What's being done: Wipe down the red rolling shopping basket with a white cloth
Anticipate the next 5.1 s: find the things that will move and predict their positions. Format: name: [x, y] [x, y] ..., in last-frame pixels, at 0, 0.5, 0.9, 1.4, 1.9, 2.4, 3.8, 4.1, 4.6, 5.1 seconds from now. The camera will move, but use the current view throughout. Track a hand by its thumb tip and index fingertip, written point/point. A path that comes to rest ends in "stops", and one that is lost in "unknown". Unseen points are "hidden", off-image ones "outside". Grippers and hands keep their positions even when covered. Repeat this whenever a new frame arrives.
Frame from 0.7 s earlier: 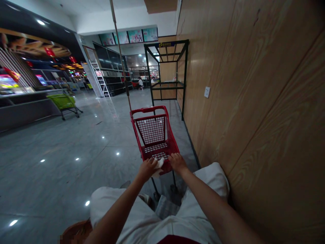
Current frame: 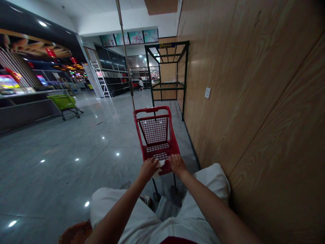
red rolling shopping basket: [156, 141] [158, 142] [158, 142] [161, 141] [163, 137] [159, 139] [140, 149] stops
white cloth: [159, 167] [160, 168] [155, 164] [155, 155] [164, 154] [176, 153] [166, 161] [155, 161] [164, 161] [168, 159]
left hand: [159, 168]/[158, 163] [159, 172]/[159, 166] [152, 169]/[157, 160] [152, 156]/[159, 153] [162, 155]/[167, 150] [175, 159]/[177, 148] [168, 155]/[167, 156] [157, 158]/[158, 156] [164, 159]/[164, 157] [169, 160]/[168, 158]
right hand: [170, 160]/[169, 160] [174, 161]/[172, 161] [174, 160]/[174, 159] [179, 160]/[180, 159] [165, 162]/[166, 160] [179, 160]/[179, 160] [172, 157]/[171, 159] stops

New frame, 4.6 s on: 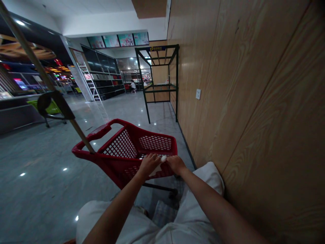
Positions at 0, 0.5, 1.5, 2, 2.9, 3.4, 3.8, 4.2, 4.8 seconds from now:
red rolling shopping basket: [134, 154] [133, 154] [135, 153] [135, 153] [140, 151] [144, 151] [143, 150] [146, 149] [151, 147]
white cloth: [158, 164] [162, 162] [153, 164] [149, 160] [149, 157] [133, 157] [149, 153] [127, 151] [152, 150]
left hand: [159, 163]/[159, 160] [163, 163]/[163, 161] [153, 162]/[154, 159] [147, 161]/[147, 159] [149, 158]/[149, 157] [134, 156]/[134, 153] [154, 157]/[154, 155] [128, 149]/[132, 148] [157, 152]/[155, 152]
right hand: [166, 160]/[167, 163] [167, 161]/[166, 163] [170, 160]/[169, 161] [171, 159]/[171, 161] [168, 159]/[167, 156] [162, 157]/[160, 155] [162, 156]/[160, 154] [165, 152]/[163, 150] [169, 154]/[166, 151]

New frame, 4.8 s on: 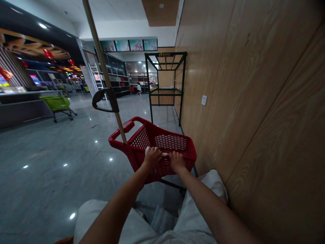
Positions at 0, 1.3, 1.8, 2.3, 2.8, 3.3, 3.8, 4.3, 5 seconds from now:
red rolling shopping basket: [154, 149] [158, 149] [168, 146] [171, 145] [166, 142] [163, 142] stops
white cloth: [155, 152] [137, 153] [136, 148] [140, 140] [155, 141] [159, 141] [161, 141] [163, 139] [151, 142]
left hand: [161, 155]/[158, 154] [131, 153]/[141, 148] [138, 147]/[144, 140] [140, 140]/[146, 134] [154, 140]/[159, 136] [162, 136]/[165, 133] [165, 136]/[166, 134] [167, 135]/[166, 134] [153, 134]/[151, 137]
right hand: [172, 158]/[170, 155] [181, 155]/[177, 149] [145, 147]/[149, 136] [163, 148]/[160, 143] [164, 142]/[164, 132] [168, 143]/[168, 140] [168, 142]/[168, 140] [168, 141]/[168, 141] [173, 140]/[172, 140]

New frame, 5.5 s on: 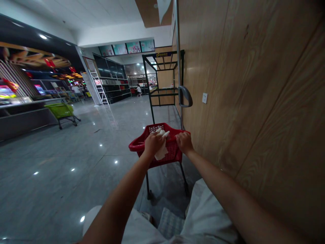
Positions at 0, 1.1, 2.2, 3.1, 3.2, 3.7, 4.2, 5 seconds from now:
red rolling shopping basket: [161, 144] [156, 147] [153, 153] [152, 153] [151, 153] [158, 155] [165, 148] [169, 149]
white cloth: [161, 145] [159, 157] [164, 156] [166, 147] [167, 147] [130, 171] [154, 168] [161, 175]
left hand: [165, 138]/[165, 135] [161, 147]/[162, 148] [163, 149]/[165, 147] [170, 150]/[171, 146] [175, 150]/[174, 145] [133, 166]/[134, 162] [154, 167]/[154, 162] [161, 180]/[162, 172]
right hand: [177, 137]/[176, 140] [176, 135]/[171, 141] [180, 142]/[182, 145] [180, 142]/[182, 144] [180, 142]/[182, 144] [191, 137]/[193, 139] [164, 164]/[160, 158] [164, 169]/[164, 167]

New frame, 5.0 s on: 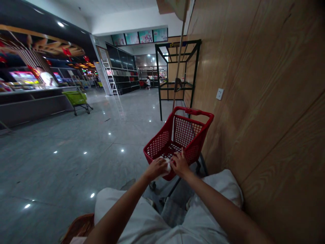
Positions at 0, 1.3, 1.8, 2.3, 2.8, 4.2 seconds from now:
white cloth: [167, 166] [170, 159] [175, 158] [168, 156] [167, 158] [174, 166]
left hand: [166, 171]/[168, 164] [168, 160]/[172, 155] [174, 162]/[178, 156] [176, 161]/[176, 159] [168, 160]/[169, 157] [173, 165]/[172, 163]
right hand: [171, 161]/[171, 159] [182, 163]/[179, 159] [181, 166]/[177, 158] [179, 167]/[177, 157] [177, 159]/[177, 159] [182, 168]/[181, 165]

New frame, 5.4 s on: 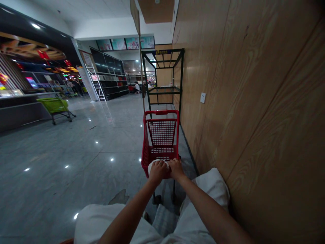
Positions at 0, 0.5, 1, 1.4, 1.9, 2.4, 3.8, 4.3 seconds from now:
red rolling shopping basket: [161, 144] [163, 143] [157, 142] [149, 144] [140, 146] [134, 148] [141, 153] [142, 151]
white cloth: [154, 166] [161, 164] [172, 163] [160, 167] [152, 159] [145, 162] [161, 162] [160, 163]
left hand: [166, 169]/[165, 167] [159, 166]/[162, 163] [171, 166]/[173, 162] [158, 162]/[162, 157] [151, 157]/[154, 156] [150, 162]/[150, 157] [167, 161]/[164, 160] [163, 162]/[162, 161]
right hand: [170, 169]/[167, 167] [181, 165]/[176, 162] [186, 153]/[180, 152] [172, 169]/[165, 163] [158, 168]/[159, 166] [160, 169]/[162, 165] [181, 166]/[179, 162] [180, 166]/[180, 164]

